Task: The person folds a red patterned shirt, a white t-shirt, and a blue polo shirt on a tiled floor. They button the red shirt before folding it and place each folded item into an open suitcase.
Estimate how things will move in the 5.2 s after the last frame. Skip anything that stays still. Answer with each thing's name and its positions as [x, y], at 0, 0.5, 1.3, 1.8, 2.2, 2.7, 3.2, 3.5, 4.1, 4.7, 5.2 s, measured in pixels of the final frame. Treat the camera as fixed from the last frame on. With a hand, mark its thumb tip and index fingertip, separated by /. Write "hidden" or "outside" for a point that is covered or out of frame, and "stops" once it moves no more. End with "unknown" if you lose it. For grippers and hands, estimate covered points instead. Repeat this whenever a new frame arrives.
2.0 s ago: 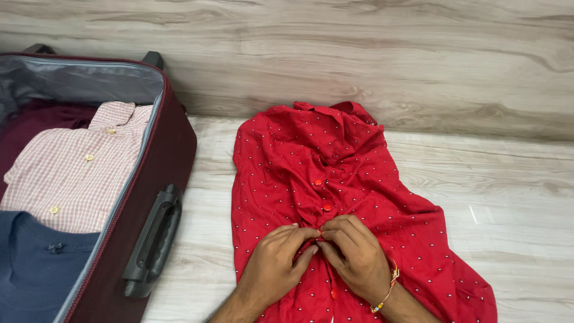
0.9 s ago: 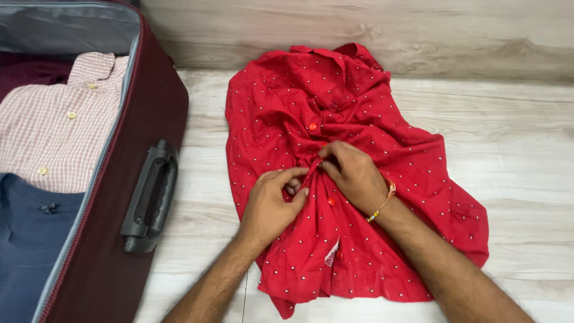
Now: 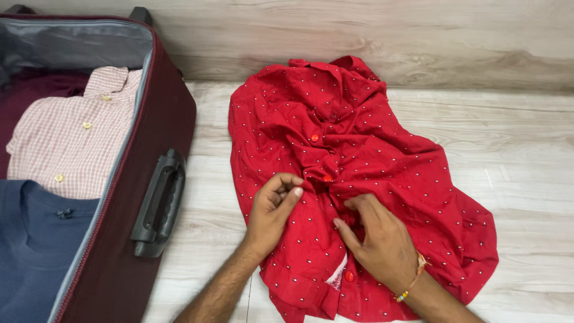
left hand: [301, 191]/[303, 184] [315, 212]/[311, 195] [319, 212]/[318, 196] [322, 214]/[325, 196] [324, 223]/[335, 201] [326, 223]/[326, 191] [303, 207]/[309, 182] [303, 199]/[302, 185] [315, 217]/[316, 212] [315, 214]/[321, 192] [312, 215]/[319, 185]
right hand: [341, 223]/[351, 207] [338, 231]/[336, 218] [334, 223]/[330, 212] [339, 227]/[333, 211] [333, 221]/[336, 207] [342, 220]/[343, 211] [354, 200]/[366, 197] [349, 241]/[363, 236] [346, 258]/[342, 248] [323, 231]/[324, 224] [324, 230]/[321, 219]

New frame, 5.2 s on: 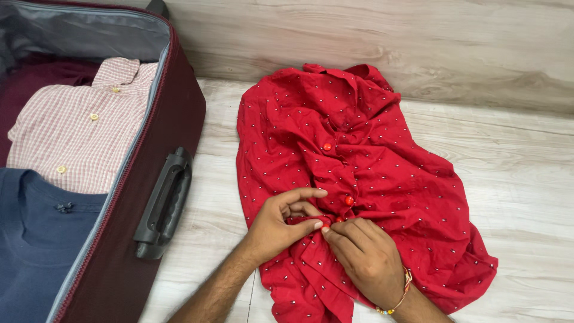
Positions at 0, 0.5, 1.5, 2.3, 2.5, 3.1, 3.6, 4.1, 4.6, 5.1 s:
red patterned button shirt: [352, 190] [353, 189] [353, 190] [349, 213] [331, 232] [429, 206] [358, 191] [353, 215] [337, 219] [349, 230]
left hand: [317, 225]/[325, 194] [321, 231]/[332, 197] [324, 238]/[334, 199] [313, 205]/[298, 212] [315, 236]/[289, 247] [356, 99]/[339, 90] [228, 102]/[219, 80] [351, 206]/[339, 155] [272, 169]/[239, 145] [284, 133]/[276, 112]
right hand: [329, 242]/[327, 230] [331, 236]/[334, 220] [338, 237]/[340, 230] [394, 209]/[405, 189] [410, 225]/[415, 239] [520, 116]/[527, 92] [283, 306]/[247, 271] [425, 213]/[445, 200] [500, 279]/[512, 272] [393, 166]/[395, 126]

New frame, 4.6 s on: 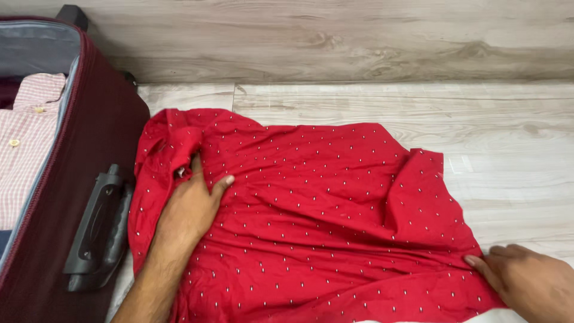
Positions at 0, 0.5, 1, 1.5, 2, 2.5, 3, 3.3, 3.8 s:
red patterned button shirt: [305, 220] [316, 230] [317, 226] [322, 188] [318, 184] [326, 187] [338, 172] [337, 185] [336, 196]
left hand: [229, 179]/[193, 158] [238, 138]/[226, 118] [159, 130]/[143, 136] [279, 155]/[261, 122] [216, 179]/[206, 147] [216, 201]/[216, 185] [210, 236]/[213, 220] [204, 291]/[222, 260] [179, 253]/[180, 239]
right hand: [473, 256]/[485, 247] [352, 159]/[349, 117] [487, 175]/[489, 157] [387, 159]/[396, 122] [396, 163]/[404, 129] [442, 184]/[454, 156] [437, 240]/[437, 217] [467, 278]/[460, 247] [529, 263]/[517, 243]

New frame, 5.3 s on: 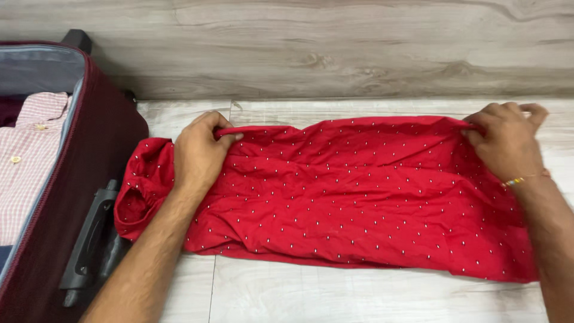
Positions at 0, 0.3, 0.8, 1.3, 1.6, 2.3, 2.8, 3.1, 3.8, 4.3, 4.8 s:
red patterned button shirt: [341, 193] [324, 215] [348, 216] [386, 208] [369, 205] [368, 205] [370, 203] [372, 205] [395, 203] stops
left hand: [237, 141]/[227, 137] [205, 206]/[214, 204] [330, 238]/[314, 184] [262, 191]/[245, 157] [210, 158]/[200, 137] [213, 143]/[192, 131] [316, 225]/[301, 180] [226, 189]/[167, 170] [332, 219]/[328, 172] [346, 240]/[332, 191] [288, 201]/[277, 166]
right hand: [472, 140]/[471, 134] [504, 235]/[519, 225] [411, 221]/[417, 177] [475, 218]/[481, 177] [473, 215]/[478, 176] [474, 214]/[481, 175] [473, 211]/[480, 174] [403, 213]/[415, 170] [255, 263]/[251, 246] [284, 297]/[285, 275] [310, 222]/[322, 185]

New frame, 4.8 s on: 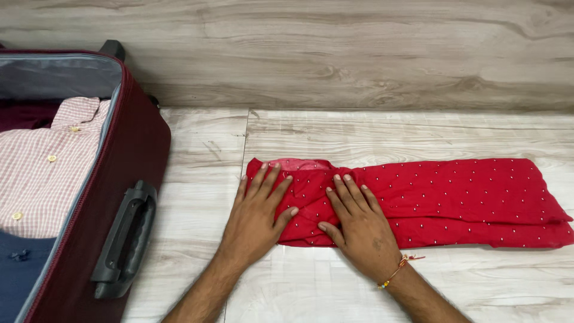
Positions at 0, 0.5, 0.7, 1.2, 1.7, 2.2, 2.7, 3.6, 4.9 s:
red patterned button shirt: [404, 203] [400, 199] [399, 200] [381, 197] [381, 199] [381, 199] [361, 199] [328, 204] [305, 205]
left hand: [297, 203]/[286, 169] [262, 188]/[247, 185] [253, 181]/[246, 183] [337, 144]/[323, 133] [369, 207]/[365, 171] [361, 216]/[354, 173] [355, 223]/[358, 183] [344, 239]/[343, 207] [292, 197]/[276, 165]
right hand: [319, 224]/[330, 187] [318, 218]/[347, 179] [313, 222]/[338, 181] [288, 266]/[301, 233] [289, 261]/[304, 251] [343, 232]/[351, 193] [424, 188]/[462, 164] [303, 220]/[289, 193] [302, 258]/[291, 232]

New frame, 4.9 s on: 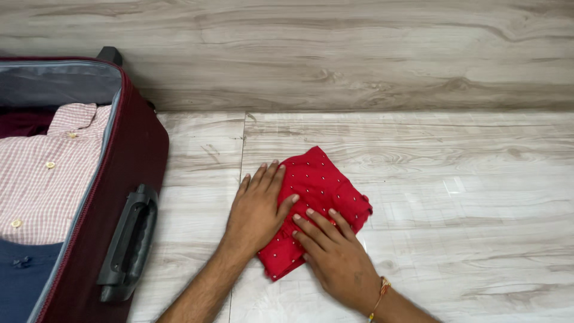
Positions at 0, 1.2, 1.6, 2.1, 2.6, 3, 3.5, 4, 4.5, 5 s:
red patterned button shirt: [309, 206] [340, 195] [208, 57] outside outside outside hidden hidden hidden hidden
left hand: [296, 199]/[280, 167] [310, 166]/[303, 137] [149, 10]/outside outside outside [35, 129]/[35, 112] [290, 148]/[285, 136] [423, 264]/[432, 235] [427, 266]/[431, 243] [423, 267]/[429, 247]
right hand: [307, 258]/[296, 233] [369, 206]/[378, 193] [243, 92]/[273, 45] [2, 135]/outside [28, 155]/[5, 130] outside [328, 198]/[323, 184] [500, 261]/[499, 240] outside outside

